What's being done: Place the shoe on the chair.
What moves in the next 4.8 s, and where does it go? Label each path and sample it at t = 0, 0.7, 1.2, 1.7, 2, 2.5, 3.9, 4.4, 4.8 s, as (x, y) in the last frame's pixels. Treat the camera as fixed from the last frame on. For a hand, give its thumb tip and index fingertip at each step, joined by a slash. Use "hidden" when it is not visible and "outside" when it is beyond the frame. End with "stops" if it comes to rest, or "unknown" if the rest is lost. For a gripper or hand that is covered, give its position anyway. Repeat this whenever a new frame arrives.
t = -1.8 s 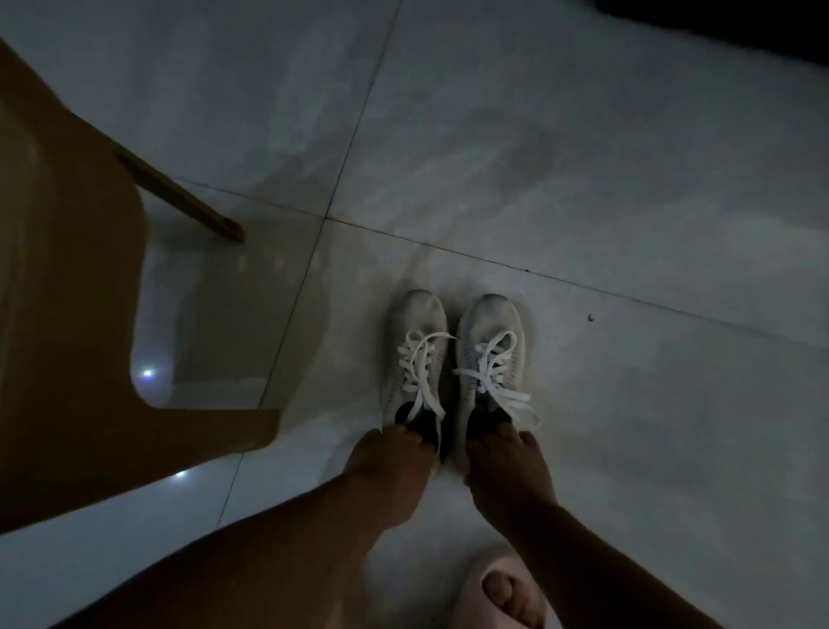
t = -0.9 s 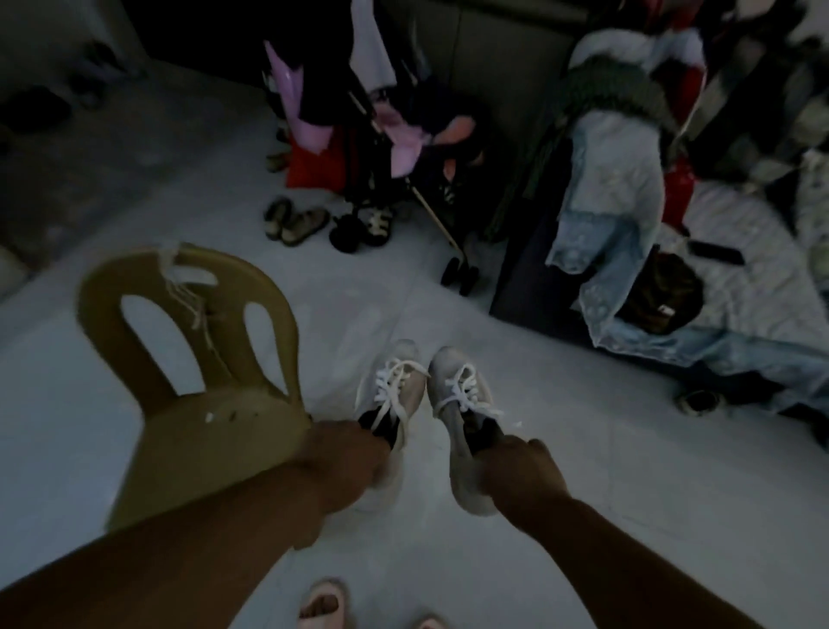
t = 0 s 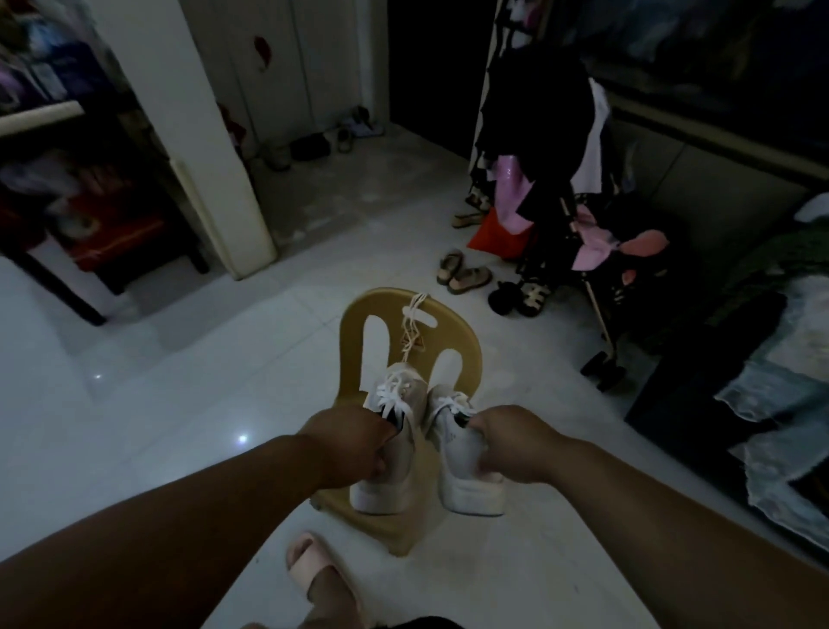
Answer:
white sneaker: (391, 438) (356, 378) (345, 389) (320, 395) (344, 417) (347, 445) (342, 451) (352, 448) (352, 448)
white sneaker: (464, 447) (401, 390) (384, 408) (351, 410) (378, 432) (377, 457) (371, 471) (398, 467) (398, 467)
white sneaker shoelace: (452, 406) (402, 353) (388, 375) (352, 382) (377, 410) (378, 441) (371, 453) (400, 443) (400, 443)
left hand: (389, 455)/(393, 431) (350, 381)/(362, 371) (337, 390)/(354, 380) (306, 397)/(320, 397) (323, 429)/(330, 433) (340, 461)/(339, 462) (338, 466)/(345, 461) (337, 432)/(330, 410) (335, 447)/(336, 427)
right hand: (481, 461)/(485, 451) (408, 399)/(407, 395) (385, 417)/(388, 407) (355, 430)/(359, 419) (378, 456)/(379, 449) (376, 475)/(376, 468) (362, 475)/(370, 470) (407, 468)/(432, 467) (406, 482)/(422, 475)

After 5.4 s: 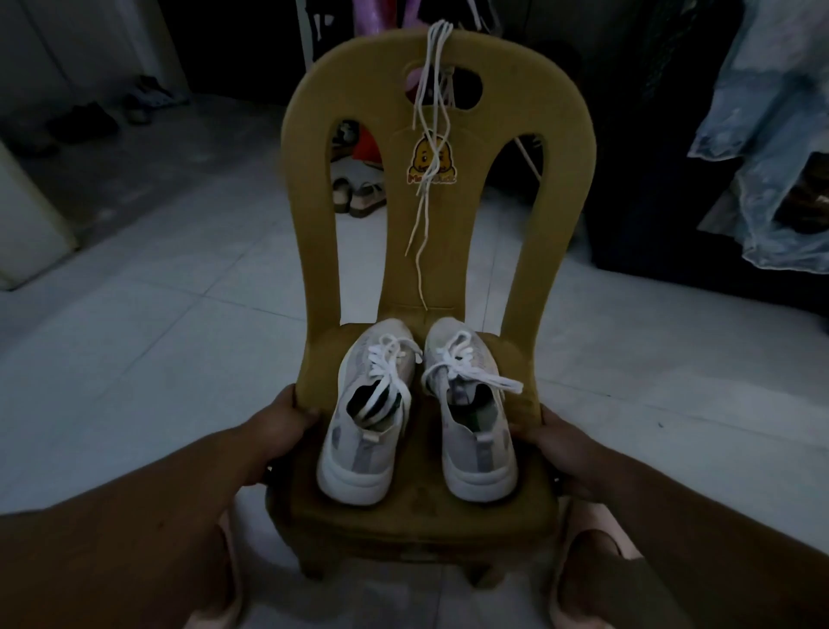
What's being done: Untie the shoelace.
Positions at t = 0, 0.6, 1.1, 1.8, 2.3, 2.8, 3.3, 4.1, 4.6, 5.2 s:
white sneaker: (369, 411) (366, 420) (369, 410) (353, 401) (378, 334) stops
white sneaker: (468, 409) (470, 412) (470, 413) (463, 426) (464, 424) stops
white sneaker shoelace: (459, 362) (454, 362) (454, 364) (463, 377) (464, 373) (462, 366) (467, 370) (434, 357) (459, 357) (466, 354)
left hand: (322, 404)/(310, 388) (427, 385)/(424, 347) (391, 396)/(399, 340) (383, 352)/(419, 328) (466, 383)/(469, 357) (461, 330)/(469, 337) (451, 380)/(456, 367) (362, 230)/(375, 231) (464, 378)/(455, 373) (462, 379)/(461, 378)
right hand: (489, 413)/(502, 405) (452, 396)/(447, 345) (474, 396)/(458, 346) (472, 402)/(472, 360) (467, 380)/(469, 373) (491, 311)/(486, 308) (494, 330)/(482, 323) (446, 393)/(438, 375) (463, 347)/(471, 356) (479, 346)/(491, 344)

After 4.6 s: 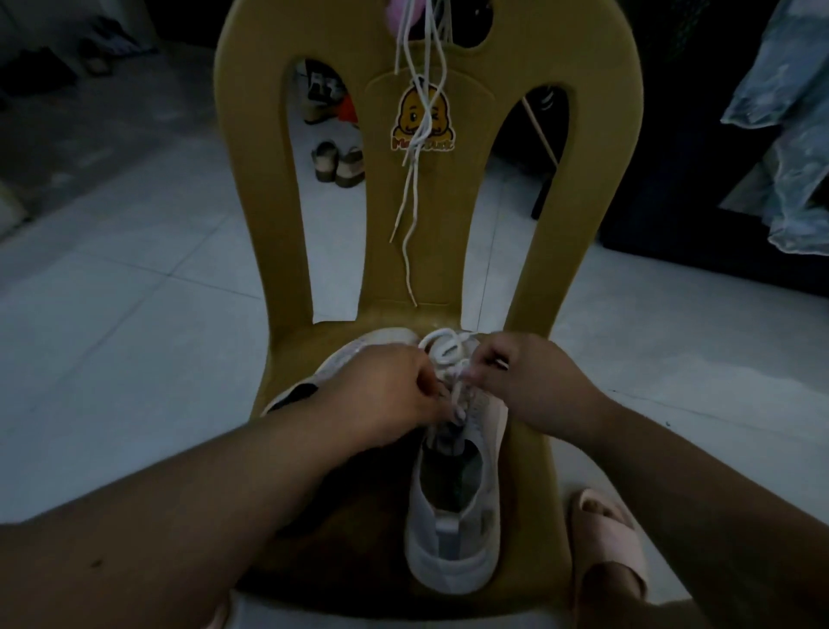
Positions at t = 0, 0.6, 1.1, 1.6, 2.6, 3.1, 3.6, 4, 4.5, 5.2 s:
white sneaker: (456, 462) (460, 462) (459, 469) (455, 456) (444, 453) (444, 440) (444, 422) (456, 403) (442, 412) (440, 416)
white sneaker shoelace: (453, 370) (463, 366) (464, 367) (461, 379) (445, 386) (464, 376) (453, 362) (476, 332) (457, 345) (449, 340)
left hand: (458, 404)/(447, 397) (456, 402)/(455, 400) (452, 407)/(460, 392) (428, 333)/(432, 348) (426, 400)/(418, 395) (443, 390)/(453, 387) (447, 366)/(464, 369) (428, 347)/(443, 345) (437, 345)/(452, 345) (444, 345)/(458, 340)
right hand: (458, 362)/(467, 374) (478, 363)/(493, 359) (447, 410)/(471, 415) (509, 346)/(531, 344) (443, 438)/(449, 388) (464, 419)/(473, 390) (466, 367)/(461, 368) (511, 322)/(504, 333) (459, 329)/(445, 324) (448, 336)/(451, 342)

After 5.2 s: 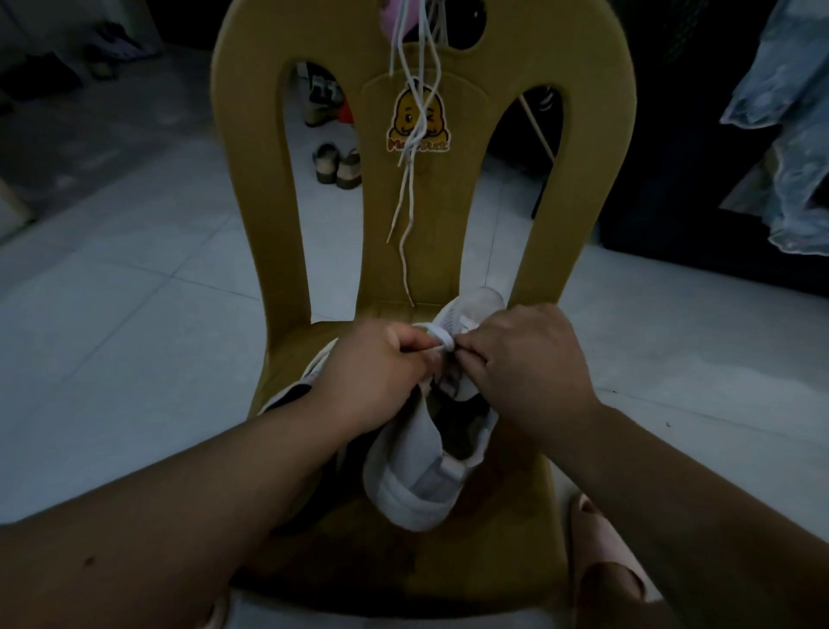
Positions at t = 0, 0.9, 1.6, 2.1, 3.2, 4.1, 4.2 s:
white sneaker: (434, 415) (427, 413) (429, 402) (425, 417) (440, 430) (439, 423) (439, 423)
white sneaker shoelace: (444, 340) (469, 353) (471, 338) (446, 351) (479, 359) (459, 342) (452, 360)
left hand: (439, 345)/(453, 340) (427, 353)/(440, 357) (430, 342)/(439, 345) (435, 341)/(444, 343) (440, 373)/(446, 379) (428, 273)/(437, 299) (365, 250)/(378, 265)
right hand: (443, 335)/(447, 342) (540, 310)/(532, 301) (557, 297)/(543, 305) (454, 336)/(444, 346) (504, 288)/(484, 290) (483, 301)/(484, 298) (492, 306)/(490, 310)

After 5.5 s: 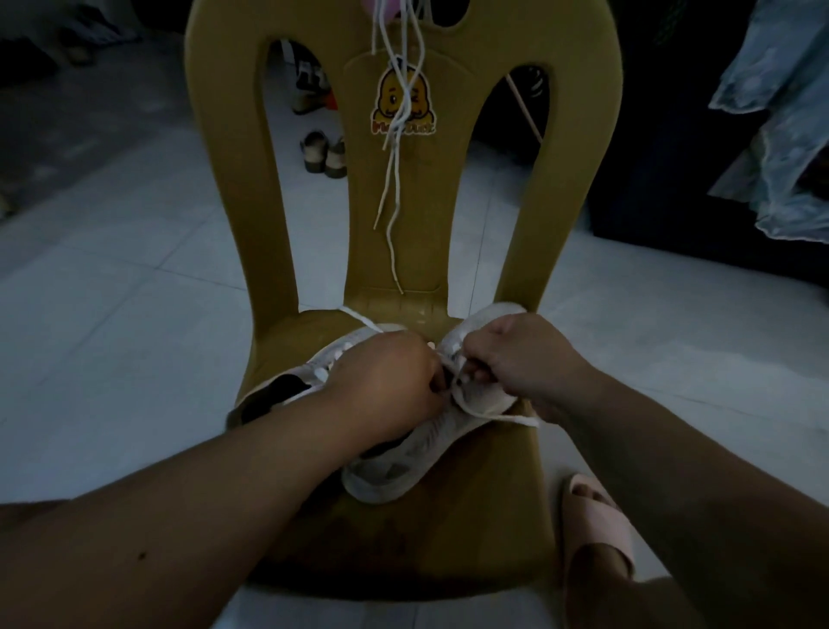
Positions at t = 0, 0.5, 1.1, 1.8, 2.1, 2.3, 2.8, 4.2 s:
white sneaker: (438, 412) (437, 423) (438, 433) (438, 434) (448, 438) (454, 433) (447, 438) (444, 422)
white sneaker shoelace: (456, 376) (458, 388) (464, 394) (463, 399) (466, 414) (477, 380) (464, 414) (470, 367)
left hand: (442, 379)/(438, 390) (450, 387)/(454, 386) (452, 406)/(458, 405) (457, 402)/(461, 397) (462, 417)/(465, 415) (458, 414)/(462, 412) (458, 414)/(460, 414) (422, 372)/(428, 362)
right hand: (465, 343)/(472, 370) (452, 361)/(447, 364) (451, 393)/(446, 393) (443, 419)/(444, 400) (459, 410)/(462, 410) (489, 313)/(481, 319) (453, 404)/(455, 410) (481, 313)/(481, 336)

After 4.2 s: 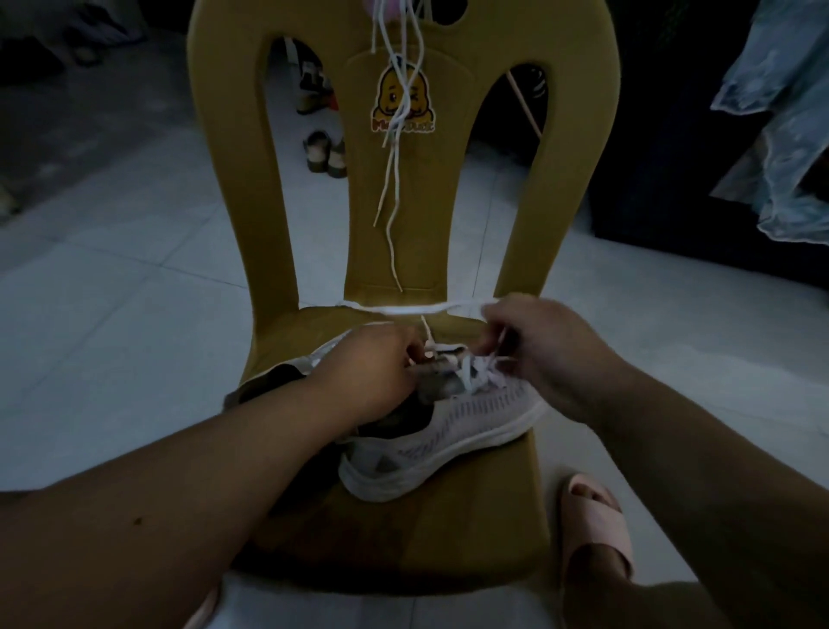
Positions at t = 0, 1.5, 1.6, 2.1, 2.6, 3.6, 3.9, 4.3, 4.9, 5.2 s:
white sneaker: (440, 418) (409, 416) (408, 418) (415, 408) (427, 408) (439, 396) stops
white sneaker shoelace: (466, 363) (427, 346) (426, 348) (440, 339) (452, 359) (443, 338) (443, 338) (444, 341) (447, 349) (441, 342)
left hand: (420, 368)/(426, 359) (416, 374)/(426, 348) (409, 367)/(425, 343) (418, 345)/(434, 329) (421, 364)/(444, 362) (426, 337)/(423, 337) (429, 322)/(426, 334) (435, 327)/(439, 344) (454, 347)/(454, 326) (431, 321)/(439, 321)
right hand: (479, 310)/(477, 332) (418, 363)/(437, 382) (420, 371)/(428, 371) (429, 362)/(449, 370) (446, 337)/(446, 347) (440, 382)/(465, 336) (450, 369)/(455, 358) (448, 366)/(456, 353) (443, 360)/(449, 352) (443, 362)/(453, 360)

